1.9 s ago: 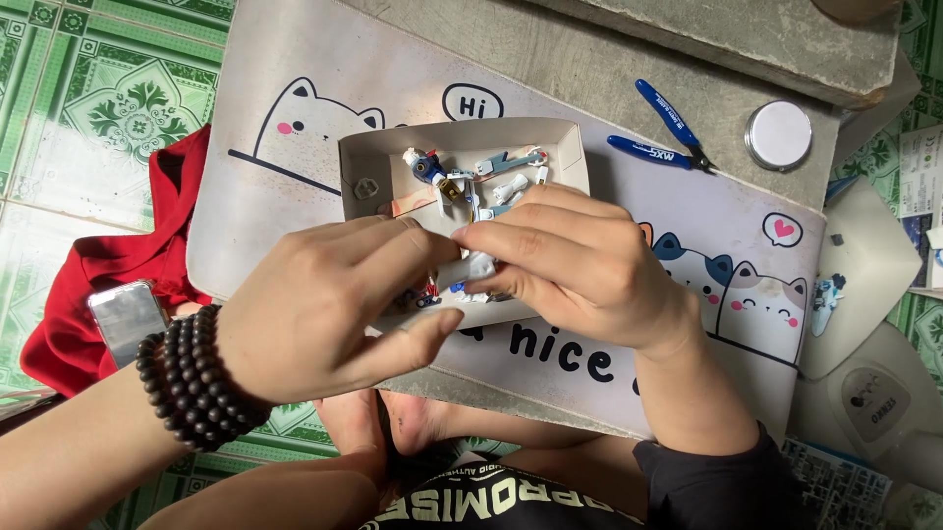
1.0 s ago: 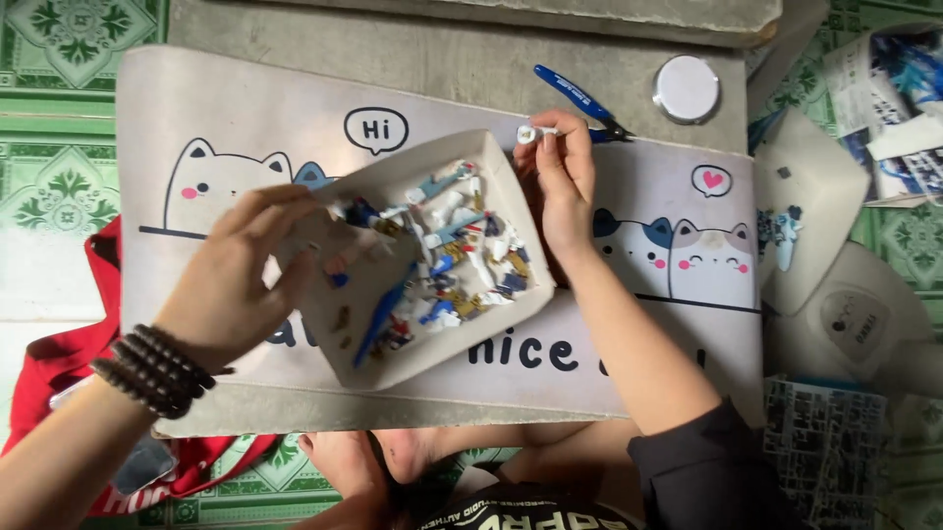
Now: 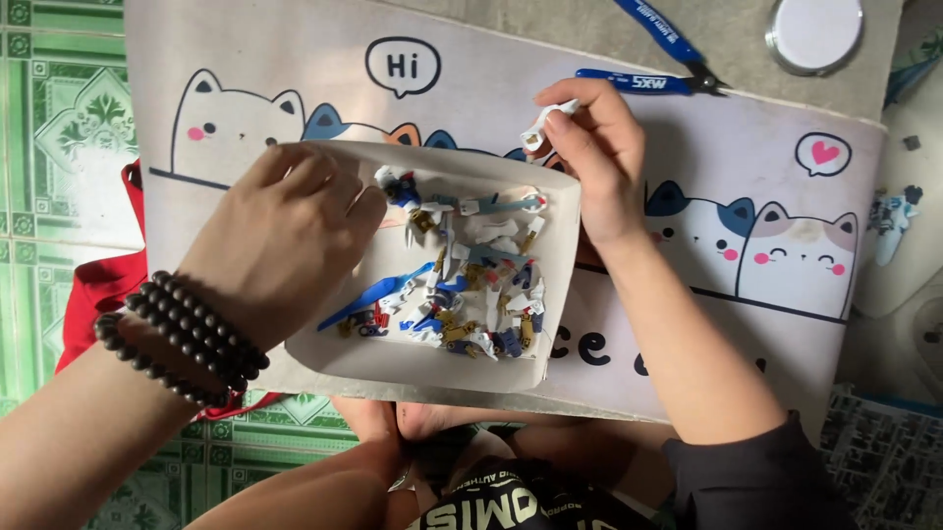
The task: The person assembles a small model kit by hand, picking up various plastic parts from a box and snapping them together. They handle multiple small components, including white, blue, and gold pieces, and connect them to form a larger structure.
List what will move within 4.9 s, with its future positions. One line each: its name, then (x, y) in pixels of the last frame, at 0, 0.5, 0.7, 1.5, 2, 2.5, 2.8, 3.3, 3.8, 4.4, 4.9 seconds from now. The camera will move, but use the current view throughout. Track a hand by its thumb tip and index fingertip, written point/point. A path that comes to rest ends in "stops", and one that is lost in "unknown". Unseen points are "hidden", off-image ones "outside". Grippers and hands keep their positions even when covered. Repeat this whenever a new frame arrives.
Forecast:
white limb piece with gold socket: (547, 125) (560, 129) (563, 127) (582, 124) (566, 145) (567, 159) (573, 159) (572, 159) (559, 167) (553, 161) (546, 165)
right hand: (554, 127)/(543, 101) (580, 120)/(549, 104) (582, 119)/(549, 105) (601, 108)/(567, 117) (589, 126)/(569, 128) (588, 140)/(566, 141) (587, 138)/(563, 144) (583, 138)/(562, 149) (573, 149)/(553, 155) (561, 166)/(545, 144) (549, 173)/(546, 158)

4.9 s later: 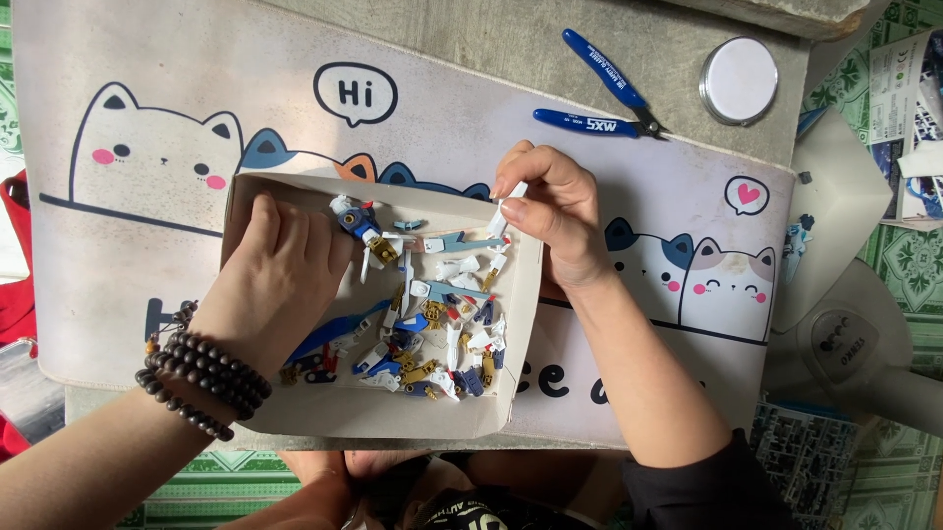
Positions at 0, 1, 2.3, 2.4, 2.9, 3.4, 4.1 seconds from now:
white limb piece with gold socket: (507, 209) (510, 201) (509, 196) (507, 197) (499, 195) stops
white armor piece: hidden hidden (392, 341) (385, 350) (364, 302) (368, 316) hidden
long blue plastic piece: (336, 330) (368, 292) (348, 283) stops
left hand: (304, 252)/(310, 223) (327, 308)/(323, 285) (371, 334)/(368, 322) (379, 346)/(388, 341) (355, 312)/(403, 302) (311, 316)/(381, 277) (412, 332)/(412, 306)
right hand: (510, 217)/(507, 203) (523, 200)/(503, 187) (521, 194)/(496, 179) (519, 195)/(495, 181) (511, 194)/(486, 183) (511, 194)/(486, 183) (515, 183)/(482, 174)

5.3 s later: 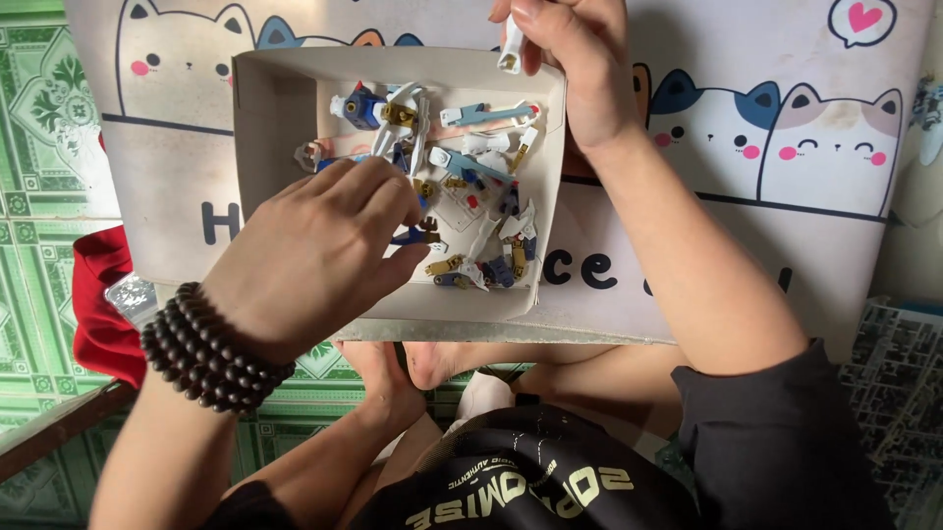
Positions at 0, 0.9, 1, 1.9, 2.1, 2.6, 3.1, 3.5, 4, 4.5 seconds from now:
white limb piece with gold socket: (513, 43) (521, 22) (516, 22) (609, 14) outside outside (622, 16) outside outside outside
left hand: (413, 237)/(395, 214) (414, 374)/(415, 310) (447, 421)/(458, 353) (233, 239)/(256, 194) outside (357, 3)/outside outside (360, 98)/outside outside (364, 78)/(391, 45)
right hand: (530, 19)/(501, 25) outside/(537, 36) outside/(531, 35) outside outside outside outside outside outside outside

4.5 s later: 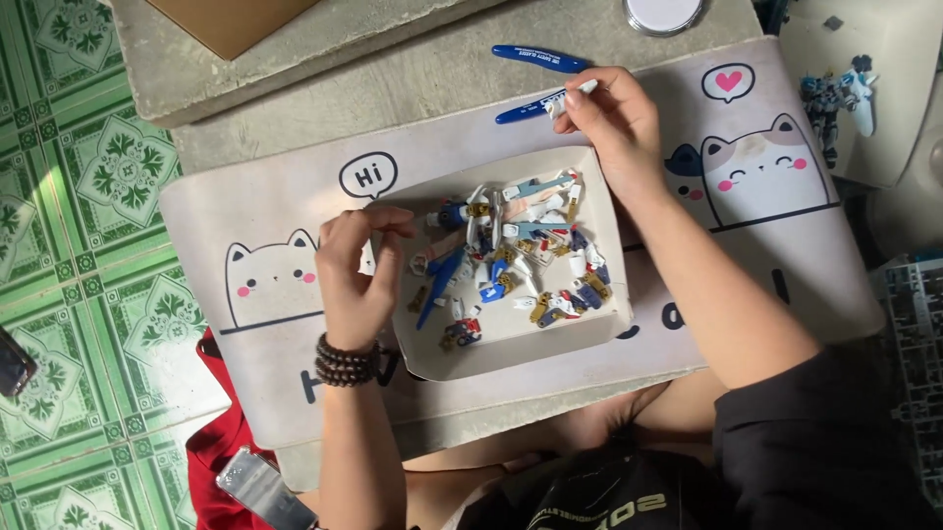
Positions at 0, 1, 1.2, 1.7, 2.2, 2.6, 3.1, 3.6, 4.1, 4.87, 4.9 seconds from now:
white limb piece with gold socket: (567, 97) (546, 103) (547, 108) (536, 113) (544, 156) (503, 215) (505, 203) (507, 204) (505, 206) (506, 220) (507, 219)
blue and gold joint piece: (495, 280) (495, 280) (495, 280) (487, 273) (472, 236) (480, 239) (477, 240) (468, 233) stops
left hand: (397, 248)/(408, 224) (485, 277)/(485, 262) (489, 279)/(480, 260) (478, 274)/(487, 252) (478, 243)/(481, 218) (482, 249)/(489, 222) (491, 258)/(477, 223) (477, 249)/(474, 227) (478, 248)/(473, 225) (473, 242)/(463, 229) (473, 242)/(464, 229)
right hand: (570, 103)/(572, 91) (562, 95)/(552, 89) (554, 100)/(548, 99) (543, 107)/(539, 104) (539, 160)/(538, 133) (506, 217)/(491, 199) (510, 200)/(494, 190) (514, 192)/(503, 193) (509, 196)/(500, 194) (501, 227)/(496, 215) (501, 227)/(494, 217)

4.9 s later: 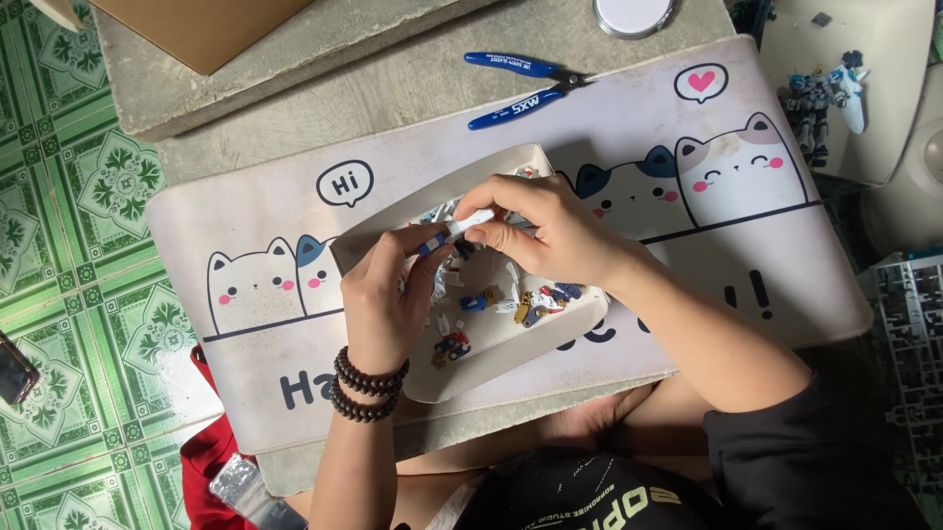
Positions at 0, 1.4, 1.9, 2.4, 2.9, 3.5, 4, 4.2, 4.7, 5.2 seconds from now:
white limb piece with gold socket: (471, 221) (476, 219) (474, 222) (480, 222) (464, 220) (460, 242) (438, 222) stops
blue and gold joint piece: (435, 241) (442, 242) (446, 246) (456, 253) (472, 256) (487, 274) (475, 242) (468, 234) (465, 249) (465, 246)
left hand: (444, 245)/(432, 233) (448, 250)/(443, 232) (447, 249)/(445, 232) (472, 250)/(463, 218) (459, 248)/(459, 231) (486, 265)/(441, 201) (480, 247)/(421, 205) (469, 240)/(415, 204) (473, 251)/(426, 209) (464, 253)/(416, 207)
right hand: (465, 229)/(459, 219) (472, 219)/(464, 224) (471, 225)/(467, 228) (481, 226)/(476, 216) (480, 216)/(437, 191) (475, 236)/(443, 213) (476, 204)/(453, 188) (467, 242)/(452, 244) (475, 229)/(458, 249) (476, 232)/(460, 253)

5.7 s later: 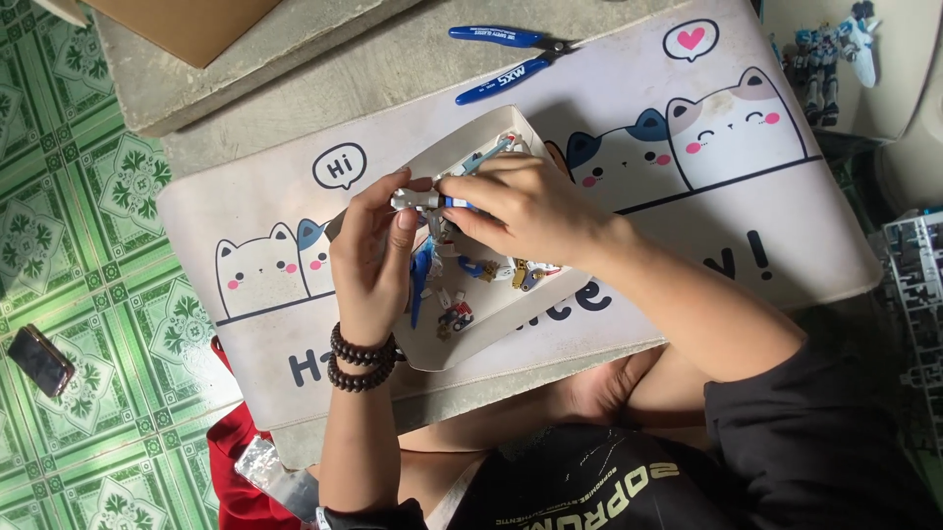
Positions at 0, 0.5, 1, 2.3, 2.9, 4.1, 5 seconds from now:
white limb piece with gold socket: (415, 199) (427, 204) (440, 214) (465, 148) (470, 154) hidden (535, 28)
left hand: (410, 210)/(406, 170) (426, 218)/(418, 186) (447, 225)/(437, 193) (372, 255)/(406, 246) (407, 273)/(405, 267) (438, 261)/(442, 236) (382, 223)/(406, 194)
right hand: (452, 205)/(433, 182) (446, 210)/(428, 188) (447, 203)/(435, 196) (472, 163)/(467, 147) (482, 165)/(475, 155) (528, 66)/(521, 46) (526, 45)/(522, 40)

